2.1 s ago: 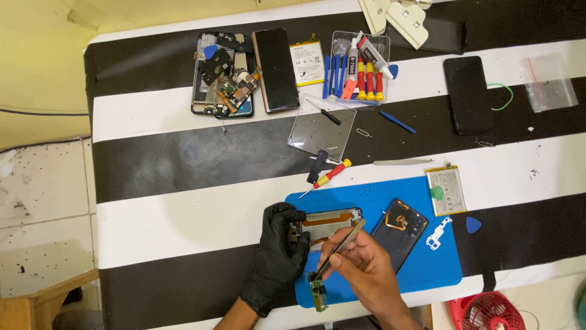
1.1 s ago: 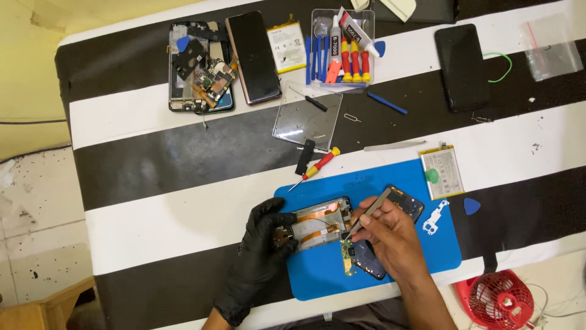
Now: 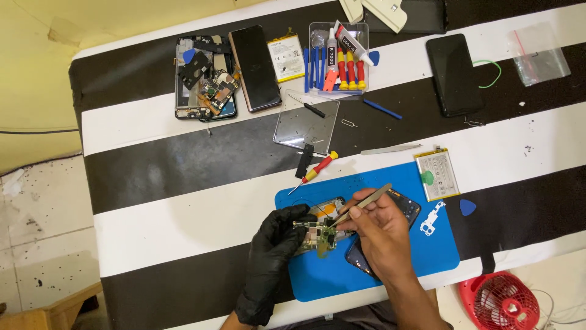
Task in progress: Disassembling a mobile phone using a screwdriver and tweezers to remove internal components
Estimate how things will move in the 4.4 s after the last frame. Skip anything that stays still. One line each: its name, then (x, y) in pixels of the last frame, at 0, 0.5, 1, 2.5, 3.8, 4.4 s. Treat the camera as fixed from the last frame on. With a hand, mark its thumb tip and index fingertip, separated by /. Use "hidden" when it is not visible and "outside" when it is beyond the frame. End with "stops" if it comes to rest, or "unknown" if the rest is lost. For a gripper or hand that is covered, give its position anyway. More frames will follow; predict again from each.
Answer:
phone screen assembly with orange flex cables: (316, 218) (316, 218) (316, 218) (316, 218) (309, 223) (301, 215)
green circuit board: (317, 237) (322, 229) (325, 220) (454, 158) (390, 231) (388, 226)
metal tweezers: (363, 204) (360, 199) (379, 201) (493, 151) (419, 216) (429, 220)
left hand: (301, 230)/(301, 208) (325, 236)/(317, 203) (319, 228)/(311, 199) (276, 199)/(278, 179) (288, 251)/(270, 212) (267, 209)/(262, 191)
right hand: (353, 209)/(353, 196) (347, 208)/(348, 194) (370, 205)/(374, 192) (482, 154)/(489, 143) (409, 224)/(411, 209) (414, 229)/(419, 215)

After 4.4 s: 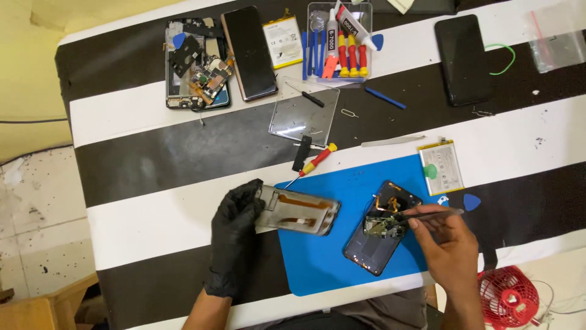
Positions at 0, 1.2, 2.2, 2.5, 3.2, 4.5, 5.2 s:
phone screen assembly with orange flex cables: (295, 211) (303, 204) (298, 200) (311, 170) (315, 183) (294, 198) (295, 197)
metal tweezers: (428, 215) (349, 161) (318, 179) (339, 157) (342, 163) (365, 181) (361, 184)
left hand: (260, 204)/(256, 184) (299, 165)/(296, 158) (294, 166)/(287, 151) (320, 182)/(299, 149) (326, 188)/(300, 147) (297, 193)/(278, 163) (277, 187)/(284, 173)
right hand: (413, 224)/(419, 210) (338, 170)/(339, 150) (311, 192)/(308, 184) (328, 166)/(321, 158) (332, 171)/(333, 147) (367, 160)/(346, 147) (358, 182)/(341, 189)

